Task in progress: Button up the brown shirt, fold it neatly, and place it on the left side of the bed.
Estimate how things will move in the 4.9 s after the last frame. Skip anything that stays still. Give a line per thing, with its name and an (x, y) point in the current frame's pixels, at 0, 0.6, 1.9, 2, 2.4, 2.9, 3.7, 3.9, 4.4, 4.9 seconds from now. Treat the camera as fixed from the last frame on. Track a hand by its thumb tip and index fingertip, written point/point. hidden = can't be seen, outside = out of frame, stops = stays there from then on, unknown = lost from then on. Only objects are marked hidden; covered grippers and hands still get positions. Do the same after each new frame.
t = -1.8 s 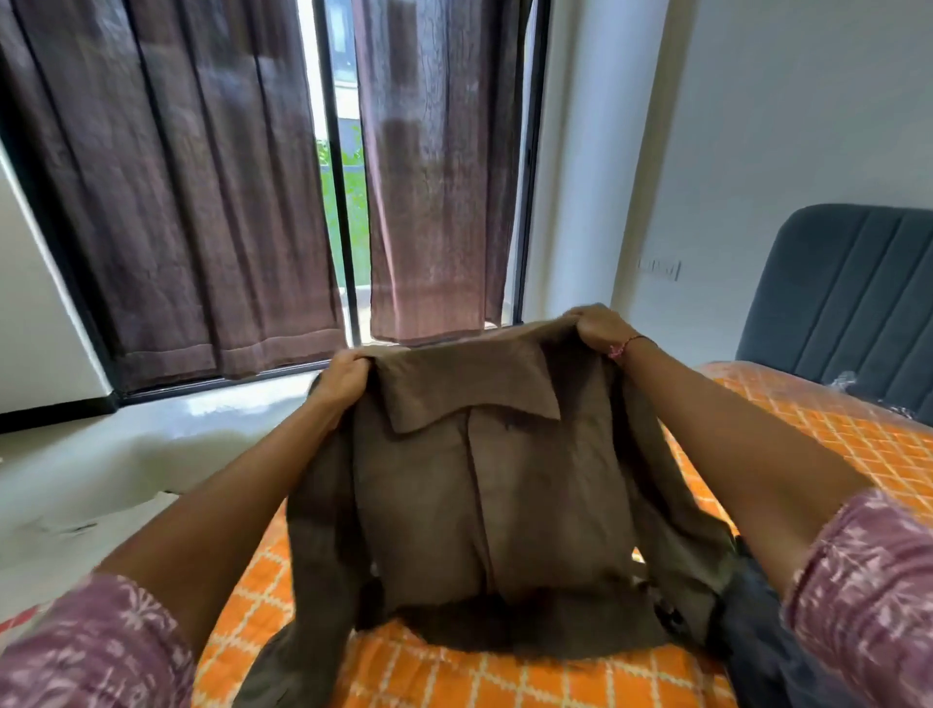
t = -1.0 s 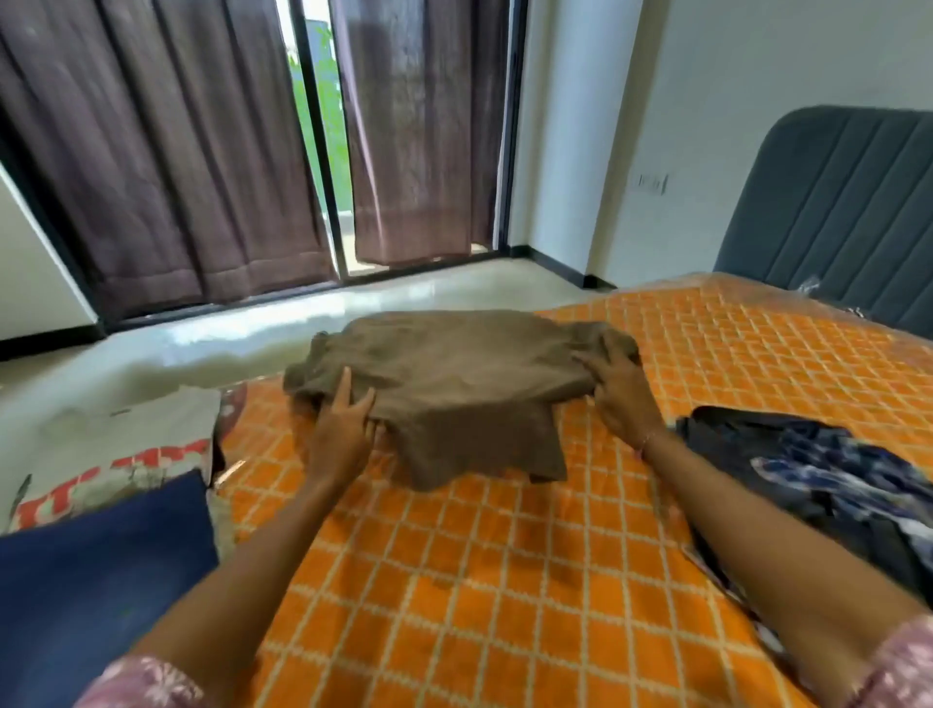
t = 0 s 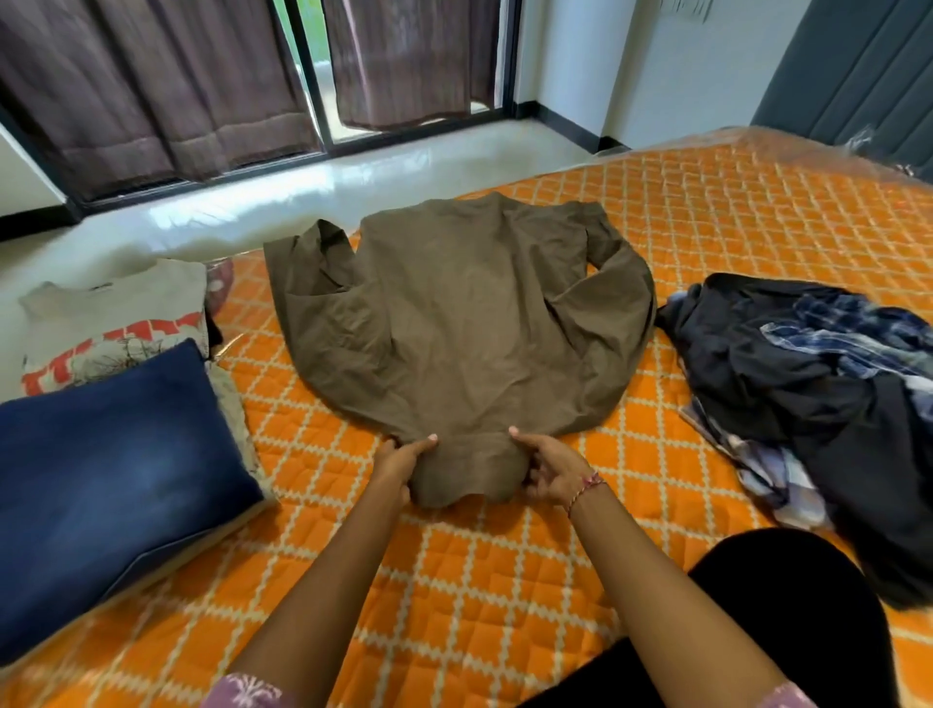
brown long-sleeved shirt: (464, 336) (463, 380) (498, 397) (477, 393) (479, 405) (494, 377) (478, 350) (480, 345) (489, 354) (502, 380)
left hand: (437, 439)/(426, 436) (434, 527)/(370, 487) (451, 401)/(417, 379) (420, 402)/(376, 377) (406, 432)/(353, 418) (462, 315)/(449, 292) (383, 253)/(387, 256) (385, 249)/(393, 256) (453, 283)/(429, 261) (534, 294)/(529, 277)
right hand: (506, 435)/(499, 442) (536, 562)/(538, 584) (545, 397)/(566, 373) (550, 403)/(568, 376) (551, 418)/(573, 391) (608, 291)/(609, 296) (612, 256)/(608, 262) (593, 256)/(597, 260) (558, 275)/(568, 260) (702, 246)/(699, 255)

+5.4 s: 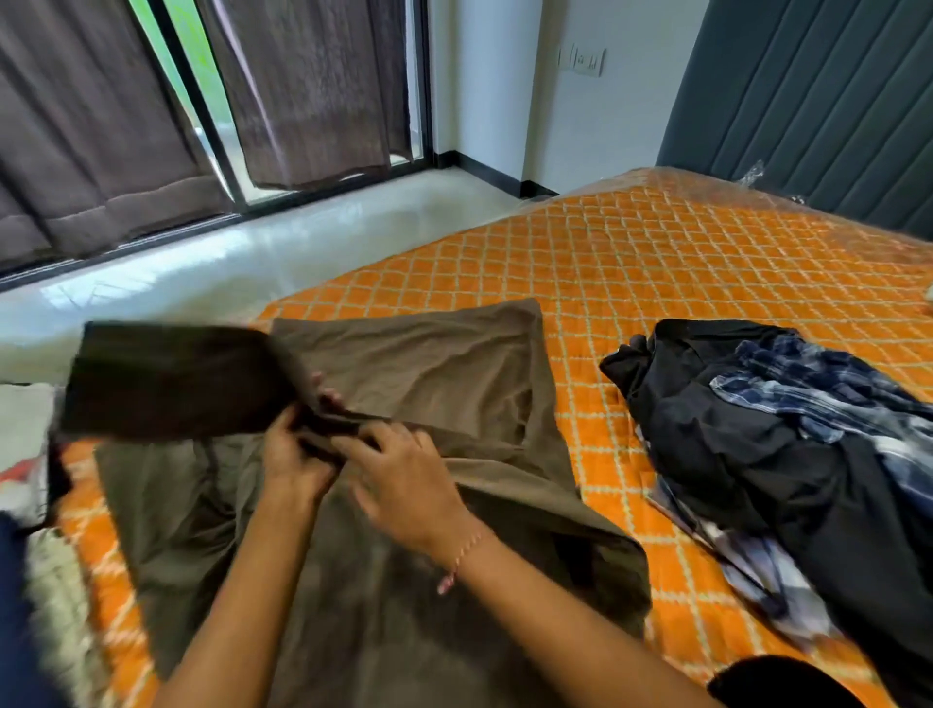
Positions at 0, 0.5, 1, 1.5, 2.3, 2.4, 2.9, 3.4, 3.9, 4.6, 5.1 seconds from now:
brown long-sleeved shirt: (401, 511) (408, 565) (399, 574) (381, 587) (389, 568) (386, 534) (373, 459) (376, 445) (379, 453) (369, 492) (366, 529)
left hand: (319, 385)/(331, 373) (360, 439)/(385, 457) (387, 488)/(384, 489) (295, 535)/(296, 533) (380, 487)/(361, 454) (414, 458)/(404, 435) (467, 390)/(447, 401) (450, 373)/(446, 381) (412, 356)/(404, 359) (406, 432)/(379, 443) (346, 495)/(334, 475)
right hand: (347, 491)/(339, 437) (503, 545)/(490, 510) (452, 631)/(435, 566) (433, 677)/(416, 626) (455, 502)/(449, 503) (474, 439)/(466, 439) (471, 326)/(482, 328) (455, 278)/(462, 281) (465, 308)/(472, 330) (419, 389)/(439, 360) (400, 480)/(425, 440)

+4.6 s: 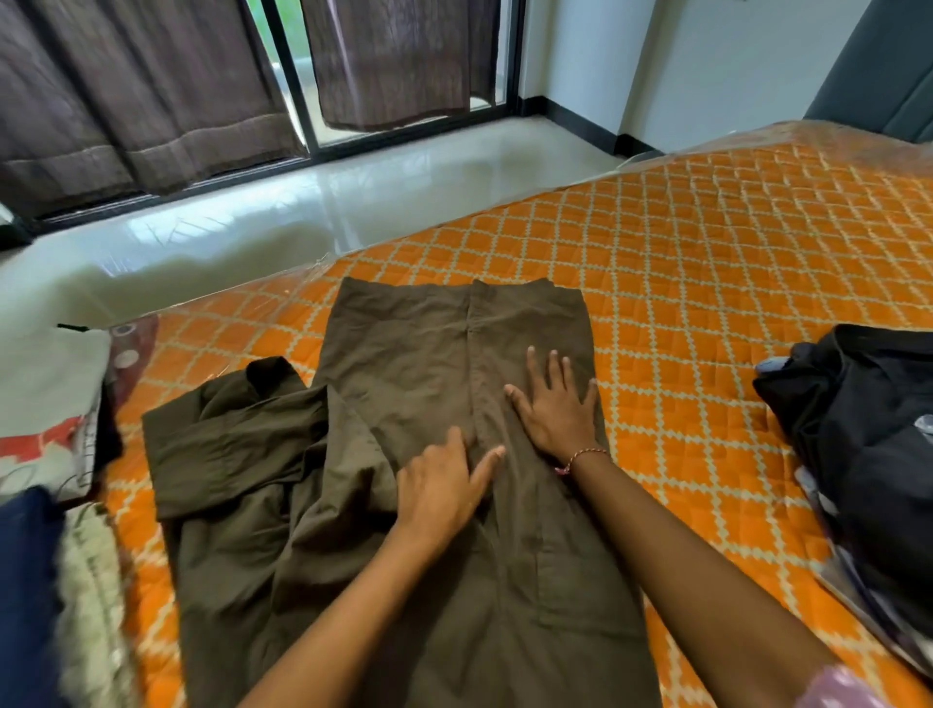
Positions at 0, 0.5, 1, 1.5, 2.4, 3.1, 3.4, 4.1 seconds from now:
brown long-sleeved shirt: (445, 504) (447, 568) (438, 629) (419, 642) (417, 527) (451, 484) (449, 480) (439, 582)
left hand: (498, 442)/(461, 447) (427, 524)/(411, 492) (342, 573)/(292, 597) (359, 565)/(339, 533) (297, 511)/(314, 484) (462, 366)/(452, 384) (453, 362)/(452, 347) (417, 511)/(409, 526)
right hand: (511, 384)/(536, 348) (495, 514)/(524, 458) outside (266, 543)/(296, 487) (323, 433)/(325, 439) (508, 371)/(504, 385) (514, 369)/(510, 348) (467, 609)/(562, 555)

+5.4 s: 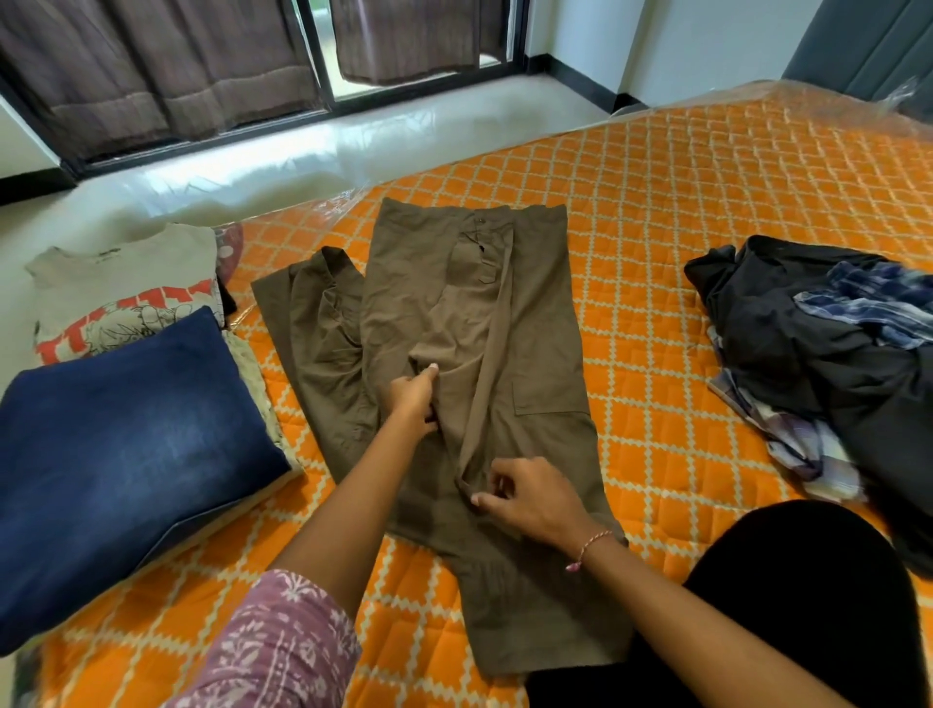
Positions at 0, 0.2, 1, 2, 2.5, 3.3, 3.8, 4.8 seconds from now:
brown long-sleeved shirt: (474, 409) (472, 410) (476, 420) (468, 387) (459, 346) (463, 345) (469, 388) (456, 371)
left hand: (438, 368)/(439, 384) (487, 443)/(447, 428) (483, 468)/(468, 460) (427, 337)/(425, 356) (469, 281)/(460, 281) (480, 293)/(467, 282) (434, 341)/(426, 367) (300, 324)/(271, 331)
right hand: (475, 498)/(490, 493) (494, 472)/(495, 466) (504, 515)/(511, 497) (544, 352)/(541, 356) (501, 260)/(500, 259) (494, 282)/(506, 259) (448, 475)/(471, 440) (403, 359)/(405, 326)

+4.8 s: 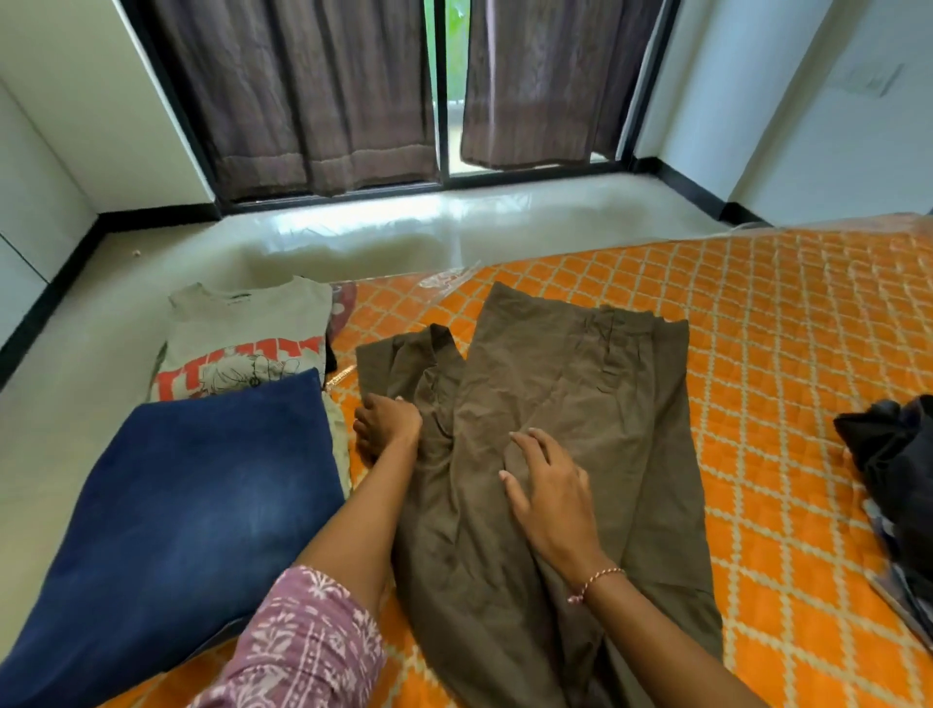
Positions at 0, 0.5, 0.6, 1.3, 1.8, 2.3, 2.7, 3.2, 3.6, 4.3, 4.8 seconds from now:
brown long-sleeved shirt: (554, 489) (562, 485) (576, 488) (618, 546) (631, 581) (635, 586) (640, 578) (630, 504) (620, 470) (618, 458) (631, 485)
left hand: (397, 398)/(366, 399) (519, 383)/(516, 362) (560, 432)/(560, 408) (561, 622)/(573, 588) (538, 702)/(561, 637) outside/(610, 686) (624, 706)/(603, 651) (628, 473)/(592, 462) (618, 453)/(583, 432) (642, 397)/(606, 363) (633, 431)/(603, 407)
right hand: (503, 468)/(510, 430) (488, 330)/(515, 296) (529, 375)/(535, 361) (714, 471)/(712, 463) (755, 507)/(754, 490) (761, 561)/(786, 545) (826, 599)/(833, 596) (626, 391)/(616, 393) (634, 353)/(630, 353) (627, 326)/(634, 308) (664, 381)/(661, 376)

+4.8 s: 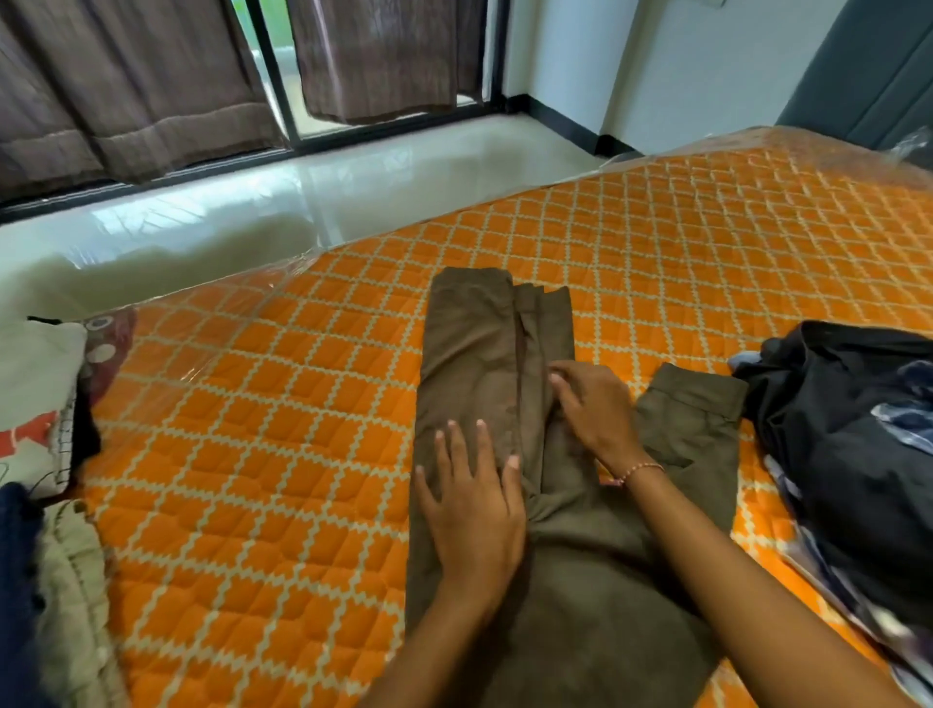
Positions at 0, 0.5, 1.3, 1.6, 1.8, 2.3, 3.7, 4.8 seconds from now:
brown long-sleeved shirt: (525, 518) (526, 557) (557, 513) (516, 480) (518, 481) (532, 569) outside (525, 661)
left hand: (513, 458)/(479, 424) (587, 545)/(534, 506) (629, 315)/(630, 305) (502, 400)/(517, 408) (501, 426)/(502, 413) (518, 469)/(523, 475) outside (479, 680)/(474, 620)
right hand: (546, 375)/(544, 364) (706, 471)/(728, 478) (645, 259)/(652, 269) (481, 331)/(477, 336) (542, 367)/(548, 343) (579, 665)/(590, 582) outside/(516, 650) (531, 594)/(552, 529)

